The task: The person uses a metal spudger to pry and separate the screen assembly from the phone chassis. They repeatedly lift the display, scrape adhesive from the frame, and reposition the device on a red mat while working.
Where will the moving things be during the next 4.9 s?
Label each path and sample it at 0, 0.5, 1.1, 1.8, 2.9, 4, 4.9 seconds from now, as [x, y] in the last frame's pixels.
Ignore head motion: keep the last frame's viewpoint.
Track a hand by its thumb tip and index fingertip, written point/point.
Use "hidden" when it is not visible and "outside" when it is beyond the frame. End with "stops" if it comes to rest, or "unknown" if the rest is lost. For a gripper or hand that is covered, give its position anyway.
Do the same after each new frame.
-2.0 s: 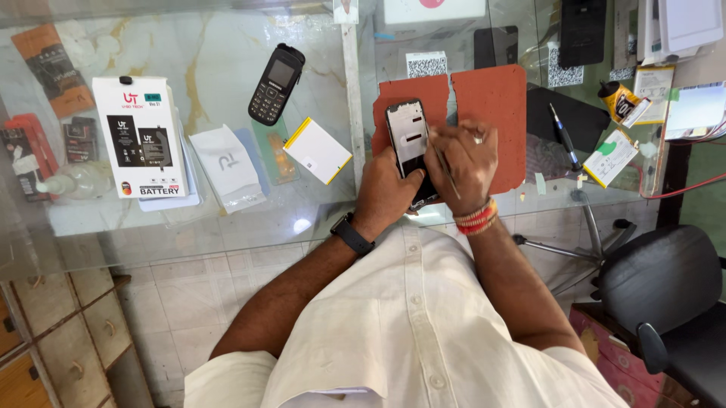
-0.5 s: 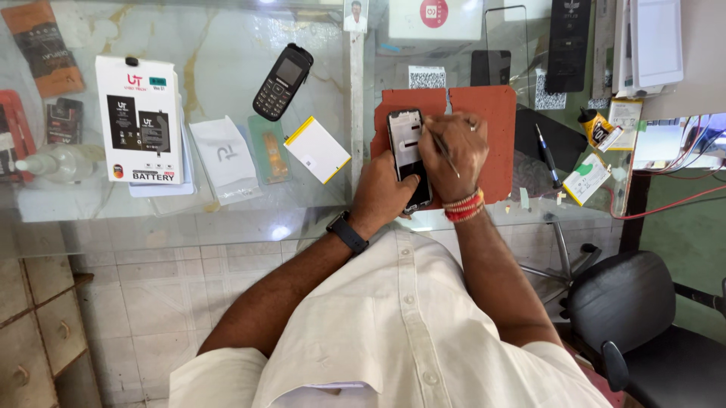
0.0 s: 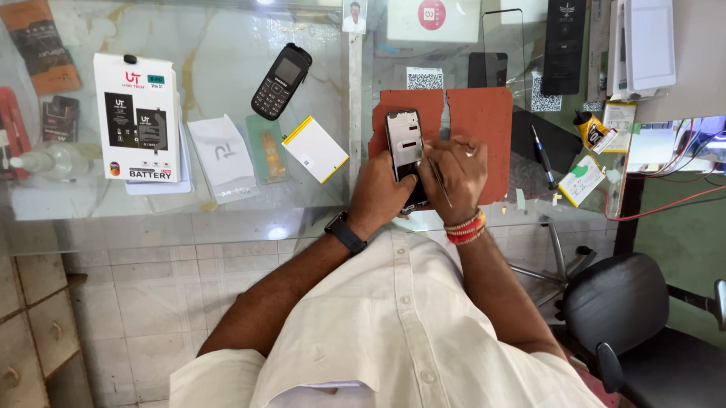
metal spudger: [438, 180] [437, 167] [450, 156] [461, 145] [463, 124] [460, 131] [459, 134]
right hand: [422, 143]/[425, 145] [423, 138]/[425, 140] [429, 134]/[431, 132] [433, 132]/[437, 129] [436, 119]/[435, 115] [431, 123]/[433, 119] [432, 124]/[436, 120]

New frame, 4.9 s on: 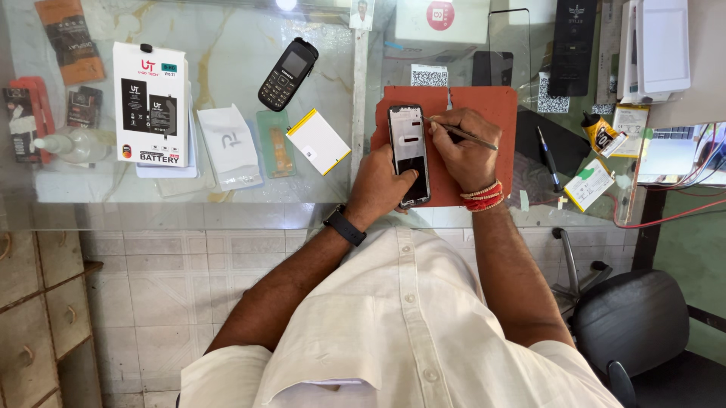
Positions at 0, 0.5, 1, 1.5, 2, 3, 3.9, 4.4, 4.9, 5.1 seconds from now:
opened smartphone chassis: [408, 155] [411, 156] [411, 155] [410, 153] [407, 154] [411, 152] [407, 155] [406, 156] [387, 152] [385, 159]
metal spudger: [461, 133] [463, 129] [466, 119] [467, 122] [461, 136] [456, 198] [451, 163] [455, 190] [432, 208] [424, 203]
left hand: [415, 172]/[409, 161] [418, 173]/[410, 164] [417, 171]/[411, 162] [416, 171]/[408, 161] [412, 172]/[405, 163] [419, 164]/[412, 152] [414, 172]/[406, 162] [409, 176]/[405, 166] [395, 173]/[390, 162] [392, 179]/[390, 169]
right hand: [434, 122]/[438, 118] [436, 116]/[438, 115] [438, 115]/[440, 112] [437, 117]/[438, 114] [435, 127]/[438, 123] [438, 183]/[439, 181] [430, 143]/[434, 147] [433, 175]/[437, 174] [423, 196]/[425, 194] [417, 195]/[421, 192]

